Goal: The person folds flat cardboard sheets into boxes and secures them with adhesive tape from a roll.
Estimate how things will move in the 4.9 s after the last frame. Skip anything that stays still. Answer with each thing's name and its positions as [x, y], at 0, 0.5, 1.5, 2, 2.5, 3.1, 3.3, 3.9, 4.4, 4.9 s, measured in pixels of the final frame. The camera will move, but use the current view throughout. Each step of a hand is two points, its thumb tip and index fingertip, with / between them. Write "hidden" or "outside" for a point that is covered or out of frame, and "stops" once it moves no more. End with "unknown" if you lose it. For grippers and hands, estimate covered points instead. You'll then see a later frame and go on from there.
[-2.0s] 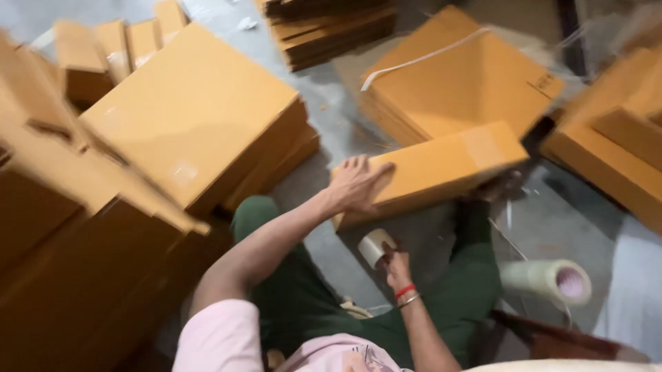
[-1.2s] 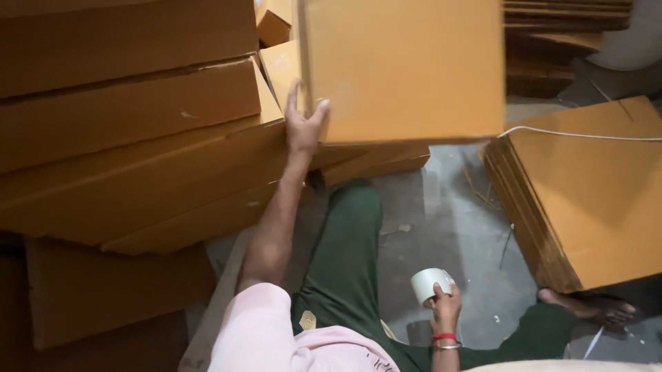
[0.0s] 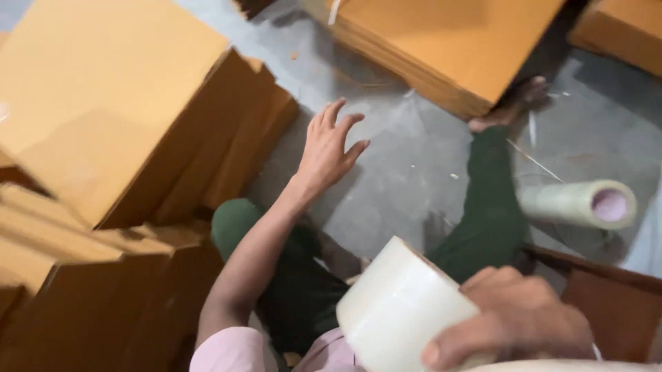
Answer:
brown cardboard box blank marked 425: [460, 26] [454, 8] outside [439, 143] [410, 234] [413, 193] [417, 185] [406, 176] [405, 185] [392, 180]
single roll of clear tape: [405, 310] [410, 211] [431, 176] [427, 228] [420, 302] [398, 215] [396, 214] [373, 224] [366, 230] [470, 123]
left hand: [365, 139]/[357, 113] [461, 105]/[461, 103] [428, 53]/[423, 50] [359, 182]/[368, 182] [281, 216]/[289, 200] [376, 191]/[374, 161] [399, 192]/[404, 175] [397, 161]/[383, 155] [395, 162]/[381, 155] [392, 158]/[378, 142]
right hand: [472, 359]/[440, 341] [396, 210]/[398, 204] [446, 165]/[435, 163] [521, 188]/[508, 170] [447, 266]/[432, 251] [423, 177]/[406, 172] [416, 176]/[400, 176] [397, 179]/[367, 197] [391, 187]/[359, 205] [433, 180]/[443, 143]

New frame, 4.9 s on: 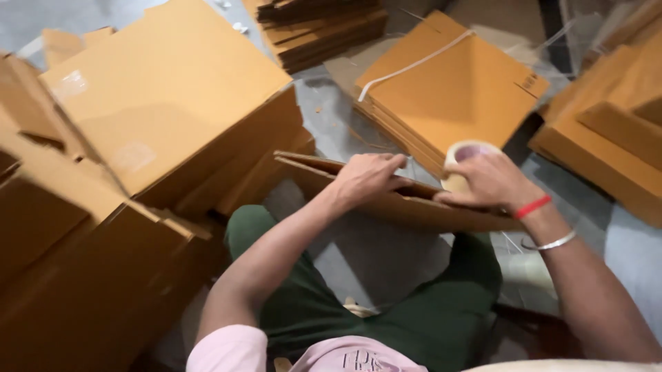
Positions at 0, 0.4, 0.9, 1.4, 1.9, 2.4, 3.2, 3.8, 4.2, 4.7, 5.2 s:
brown cardboard box blank marked 425: [403, 198] [392, 189] [403, 185] [394, 200] [406, 205] [420, 216] [388, 201] [385, 199] [389, 205] [391, 208] [399, 200]
single roll of clear tape: [471, 162] [467, 154] [485, 143] [508, 166] [507, 168] [501, 177] [481, 161] [480, 164] [483, 169] [481, 177] [489, 174]
left hand: [407, 179]/[396, 166] [379, 189]/[373, 174] [345, 192]/[346, 189] [297, 205]/[301, 201] [306, 202]/[303, 196] [323, 229]/[332, 217] [480, 225]/[461, 213] [442, 234]/[413, 234] [429, 206]/[396, 194] [386, 235]/[353, 227] [389, 195]/[359, 190]
right hand: [437, 202]/[447, 177] [437, 181]/[443, 175] [455, 174]/[456, 167] [481, 198]/[480, 182] [474, 196]/[481, 181] [468, 204]/[473, 186] [463, 162]/[455, 172] [456, 165]/[452, 177] [467, 178]/[457, 179] [465, 192]/[462, 188] [465, 196]/[465, 193]

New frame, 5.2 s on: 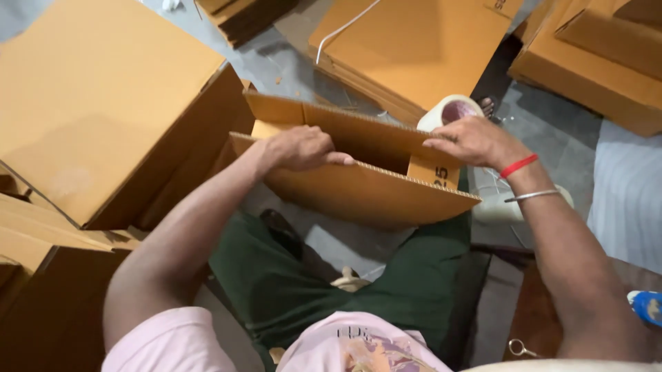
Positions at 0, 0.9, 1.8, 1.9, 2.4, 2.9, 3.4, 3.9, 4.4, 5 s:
brown cardboard box blank marked 425: [362, 165] [347, 171] [352, 177] [353, 174] [345, 179] [353, 170] [351, 168] stops
single roll of clear tape: [452, 118] [442, 118] [449, 139] [450, 140] [451, 155] [258, 77] [326, 112] [462, 125] [439, 158] [430, 132]
left hand: [348, 164]/[319, 163] [350, 210]/[359, 164] [347, 204]/[352, 167] [349, 202]/[350, 168] [359, 214]/[362, 137] [367, 202]/[370, 147] [371, 199]/[371, 144] [375, 196]/[370, 142] [393, 171]/[375, 136] [429, 109]/[426, 110]
right hand: [429, 147]/[432, 143] [413, 159]/[417, 144] [433, 175]/[415, 154] [433, 176]/[413, 156] [414, 188]/[420, 163] [307, 98]/[295, 70] [341, 103]/[327, 90] [492, 119]/[483, 108] [460, 153]/[450, 144] [438, 129]/[462, 86]

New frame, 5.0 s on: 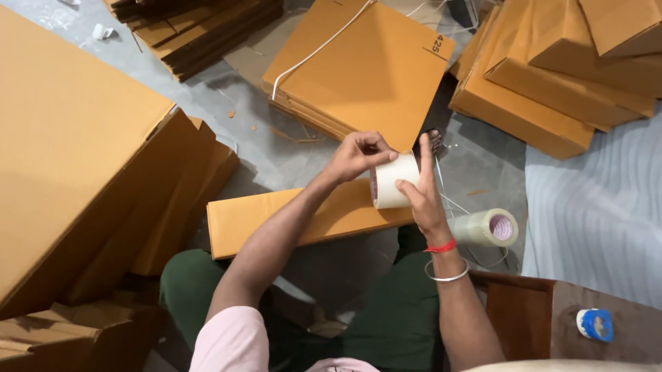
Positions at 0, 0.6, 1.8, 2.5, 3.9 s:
brown cardboard box blank marked 425: [316, 217] [316, 217] [311, 205] [316, 207] [309, 169]
single roll of clear tape: [395, 181] [405, 254] [391, 239] [388, 242] [364, 203]
left hand: [392, 158]/[390, 156] [372, 146]/[365, 152] [372, 165]/[354, 153] [389, 169]/[384, 177] [388, 196]/[385, 187]
right hand: [403, 179]/[422, 137] [402, 259]/[414, 223] [399, 234]/[405, 210] [394, 239]/[406, 228] [375, 196]/[374, 190]

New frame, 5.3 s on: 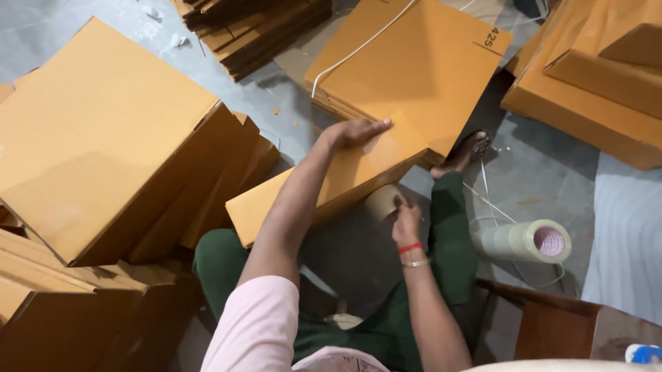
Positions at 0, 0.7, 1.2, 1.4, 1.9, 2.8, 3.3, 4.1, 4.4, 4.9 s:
brown cardboard box blank marked 425: [329, 181] [341, 169] [354, 161] [338, 153] [338, 153] [354, 146] [347, 146] [343, 141] stops
single roll of clear tape: [384, 204] [392, 189] [362, 214] [347, 226] [334, 250] [329, 224] [328, 219] [340, 230] [339, 239] [355, 240]
left hand: [390, 123]/[385, 133] [380, 203]/[394, 160] [324, 213]/[311, 166] [333, 212]/[317, 178] [274, 147]/[272, 152] [285, 160]/[277, 154] [307, 149]/[310, 163] [343, 210]/[340, 207] [344, 209]/[343, 209] [336, 209]/[340, 202]
right hand: [400, 200]/[400, 192] [423, 187]/[417, 180] unknown

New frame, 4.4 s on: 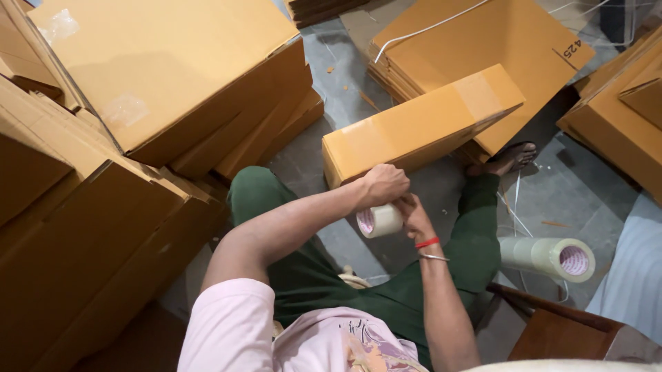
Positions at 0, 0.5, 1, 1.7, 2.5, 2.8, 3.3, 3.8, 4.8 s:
brown cardboard box blank marked 425: [422, 126] [422, 126] [434, 123] [423, 136] [354, 37] [205, 17] outside outside [167, 30]
single roll of clear tape: [380, 220] [398, 226] [382, 183] [378, 201] [378, 217] [374, 217] [376, 220] [378, 218] [400, 233]
left hand: [397, 192]/[394, 191] [389, 190]/[394, 184] [392, 119]/[367, 120] [370, 125]/[374, 146] [282, 101]/[246, 36] [93, 42]/[31, 15] [199, 83]/[160, 51] [163, 86]/[123, 63] [431, 148]/[426, 150]
right hand: [392, 196]/[389, 197] [407, 217]/[407, 207] [389, 188]/[399, 174] [390, 203]/[397, 191] [383, 210]/[388, 198] [381, 213]/[387, 200] [381, 216]/[388, 205] [384, 214]/[390, 203] [397, 222]/[399, 215]

